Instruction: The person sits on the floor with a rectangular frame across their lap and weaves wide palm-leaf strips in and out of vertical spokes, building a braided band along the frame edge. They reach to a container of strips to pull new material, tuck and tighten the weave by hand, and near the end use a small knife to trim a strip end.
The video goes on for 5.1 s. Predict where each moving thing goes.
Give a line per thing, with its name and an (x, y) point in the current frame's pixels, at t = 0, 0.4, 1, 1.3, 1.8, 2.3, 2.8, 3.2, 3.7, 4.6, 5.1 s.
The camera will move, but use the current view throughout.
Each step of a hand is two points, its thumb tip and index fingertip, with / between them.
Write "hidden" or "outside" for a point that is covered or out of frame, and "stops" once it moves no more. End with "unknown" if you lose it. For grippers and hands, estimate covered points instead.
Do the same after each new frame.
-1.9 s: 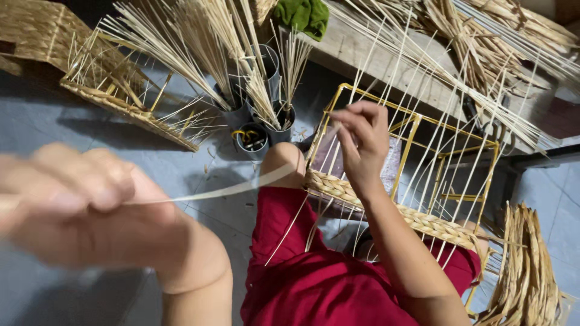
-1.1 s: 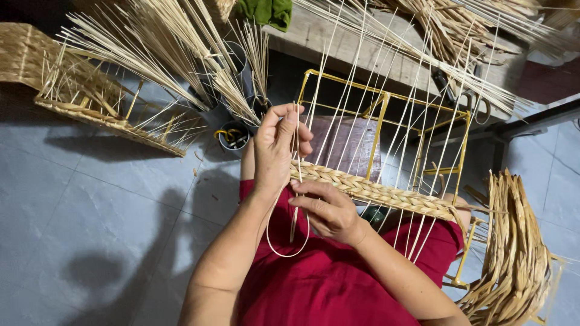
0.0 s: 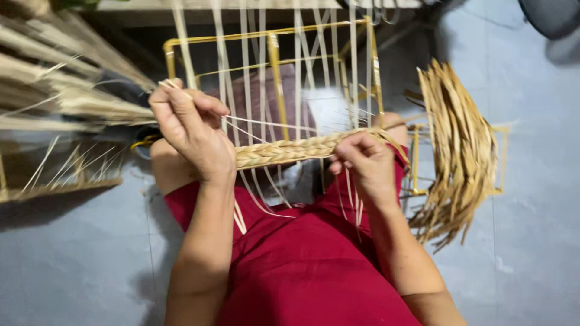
thin pale reed: (267, 124) (449, 162) (445, 146) (383, 126) hidden hidden hidden hidden hidden hidden hidden
short tan palm-leaf strip: (395, 148) (395, 148) (395, 148) (395, 148) (381, 131) (386, 142) (379, 138) (376, 132) (365, 135) (362, 131) (371, 121)
left hand: (179, 93)/(186, 85) (295, 98)/(296, 88) (327, 111)/(332, 107) (353, 116)/(359, 114) (370, 128)/(386, 115) (377, 141)/(382, 117) (377, 123)/(373, 121) (369, 112)/(361, 127) (353, 125)/(357, 118) (362, 121)/(360, 119) (371, 102)/(368, 98)
right hand: (345, 145)/(344, 148) (557, 168)/(549, 177) (552, 154)/(543, 161) (412, 121)/(411, 125) (378, 128)/(379, 128) (378, 136)/(379, 126) (383, 142)/(386, 135) (382, 130)/(383, 126) (369, 129)/(366, 122) (368, 137)/(373, 119) (382, 131)/(387, 118)

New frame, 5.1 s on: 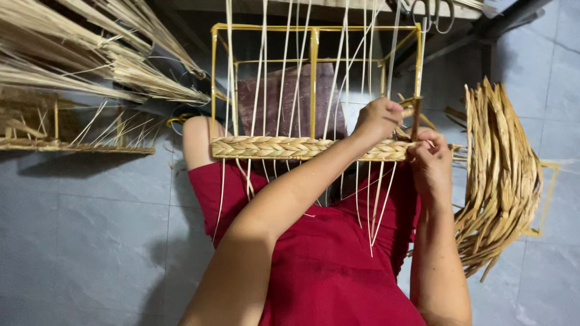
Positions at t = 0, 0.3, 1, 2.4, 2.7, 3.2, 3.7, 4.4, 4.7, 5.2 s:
short tan palm-leaf strip: (402, 135) (402, 139) (329, 135) (309, 145) (308, 145) (302, 143) (285, 122) (343, 71) (355, 75) (291, 128)
left hand: (406, 116)/(405, 111) (398, 132)/(400, 138) (267, 127)/(283, 126) (397, 129)/(393, 131) (397, 137)/(405, 127) (362, 147)/(363, 132) (363, 133)/(362, 127) (383, 106)/(382, 116) (370, 67)/(390, 78) (357, 138)/(352, 126)
right hand: (413, 147)/(420, 135) (414, 145)/(419, 131) (406, 142)/(404, 130) (407, 131)/(406, 130) (400, 131)/(399, 130) (395, 130)/(396, 129) (384, 140)/(383, 133) (387, 130)/(387, 129) (385, 129)/(384, 131) (380, 132)/(385, 127)

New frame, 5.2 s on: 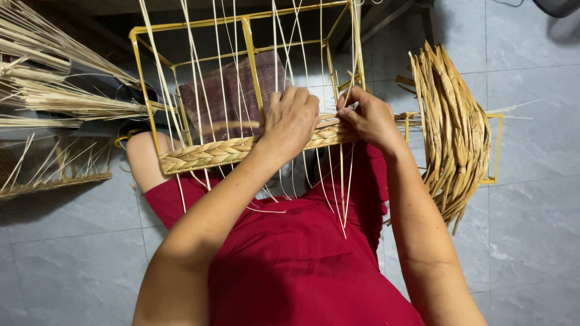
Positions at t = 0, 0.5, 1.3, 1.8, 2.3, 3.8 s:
yellow wire basket frame with braided band: (255, 86) (260, 86) (279, 80) (256, 85) stops
short tan palm-leaf strip: (249, 125) (299, 133) (287, 131) stops
bunch of thin pale reeds: hidden hidden (101, 17) (107, 2) outside (48, 54)
left hand: (318, 121)/(311, 111) (289, 135)/(285, 137) (120, 32)/(93, 31) unknown
right hand: (339, 111)/(342, 105) (343, 107)/(346, 100) (376, 90)/(372, 83) (269, 82)/(260, 65) (78, 18)/(84, 17) (287, 127)/(277, 119)

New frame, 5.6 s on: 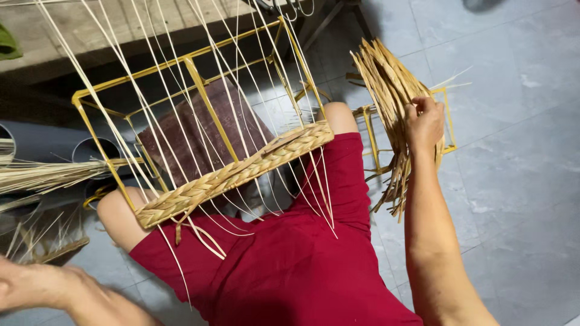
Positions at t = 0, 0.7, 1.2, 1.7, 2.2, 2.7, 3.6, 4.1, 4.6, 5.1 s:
short tan palm-leaf strip: (249, 161) (249, 161) (249, 161) (249, 161) (249, 161) (249, 161) (225, 177) (226, 178) (227, 176) hidden
long tan palm-leaf strip: (403, 95) (378, 79) (289, 145) (124, 271) outside (199, 211) (201, 204) (200, 205) (199, 203) (186, 216)
left hand: outside/(1, 275) (260, 159)/(264, 141) (226, 130)/(248, 132) (64, 240)/(64, 232) (62, 264)/(43, 233) (291, 132)/(290, 120) (297, 130)/(295, 125) (300, 133)/(295, 135) (289, 138)/(295, 132) (277, 117)/(268, 121)
right hand: (409, 103)/(416, 98) (407, 127)/(411, 123) (374, 169)/(370, 162) (367, 157)/(362, 154) (289, 143)/(285, 129) (316, 135)/(306, 129) (317, 130)/(318, 126) (307, 130)/(312, 126) (300, 104)/(300, 108) (292, 128)/(295, 122)

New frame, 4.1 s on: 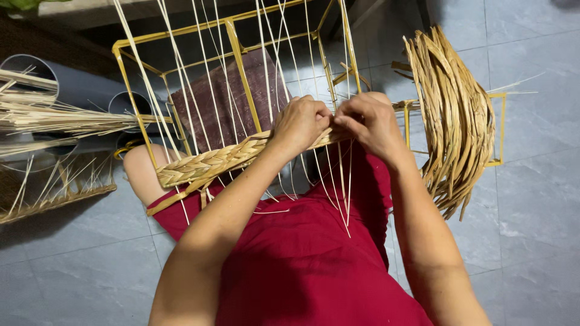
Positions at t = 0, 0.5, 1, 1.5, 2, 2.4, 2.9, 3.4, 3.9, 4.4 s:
short tan palm-leaf strip: (246, 152) (248, 151) hidden hidden hidden hidden hidden hidden (264, 147) (264, 147)
long tan palm-leaf strip: (217, 174) (217, 172) (202, 182) (205, 180) (212, 183) (214, 182) (216, 155) (213, 102) (227, 37) (200, 82)
left hand: (329, 119)/(324, 121) (317, 122)/(324, 117) (308, 98)/(299, 101) (323, 98)/(322, 106) (300, 122)/(294, 125) (306, 139)/(307, 122) (295, 125)/(302, 121) (296, 108)/(289, 128) (269, 15)/(282, 50) (288, 81)/(259, 22)
right hand: (338, 117)/(343, 113) (336, 88)/(335, 93) (323, 112)/(326, 107) (327, 104)/(329, 103) (320, 110)/(323, 106) (320, 108)/(324, 105) (322, 113)/(317, 104) (311, 111)/(315, 108) (316, 108)/(319, 106) (307, 113)/(306, 119)

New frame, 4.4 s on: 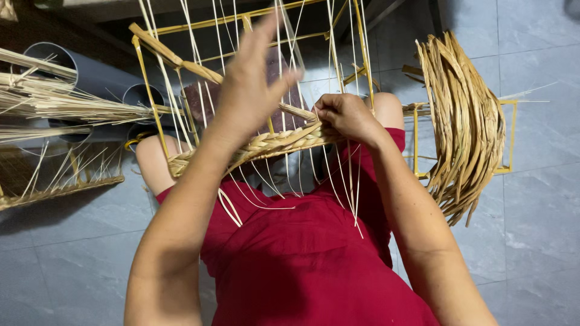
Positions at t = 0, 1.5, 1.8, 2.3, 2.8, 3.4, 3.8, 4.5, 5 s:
short tan palm-leaf strip: (272, 145) (244, 54) (267, 47) (297, 92) (292, 119) (251, 147) (295, 129) (251, 125) (251, 125)
long tan palm-leaf strip: (213, 77) (205, 92) (212, 98) (201, 78) (214, 94) (229, 156) (206, 165) (260, 94) (217, 54)
left hand: (300, 77)/(275, 18) (301, 90)/(286, 93) (303, 90)/(309, 93) outside/(317, 7) (280, 122)/(272, 113) (194, 160)/(195, 158) (287, 154)/(283, 129) (246, 101)/(239, 82) (291, 106)/(300, 106)
right hand: (317, 112)/(315, 117) (309, 112)/(313, 115) (311, 110)/(315, 109) (310, 108)/(307, 112) (308, 112)/(310, 108) (311, 110)/(314, 106) (318, 105)/(318, 97) (301, 119)/(300, 120) (306, 114)/(307, 106)

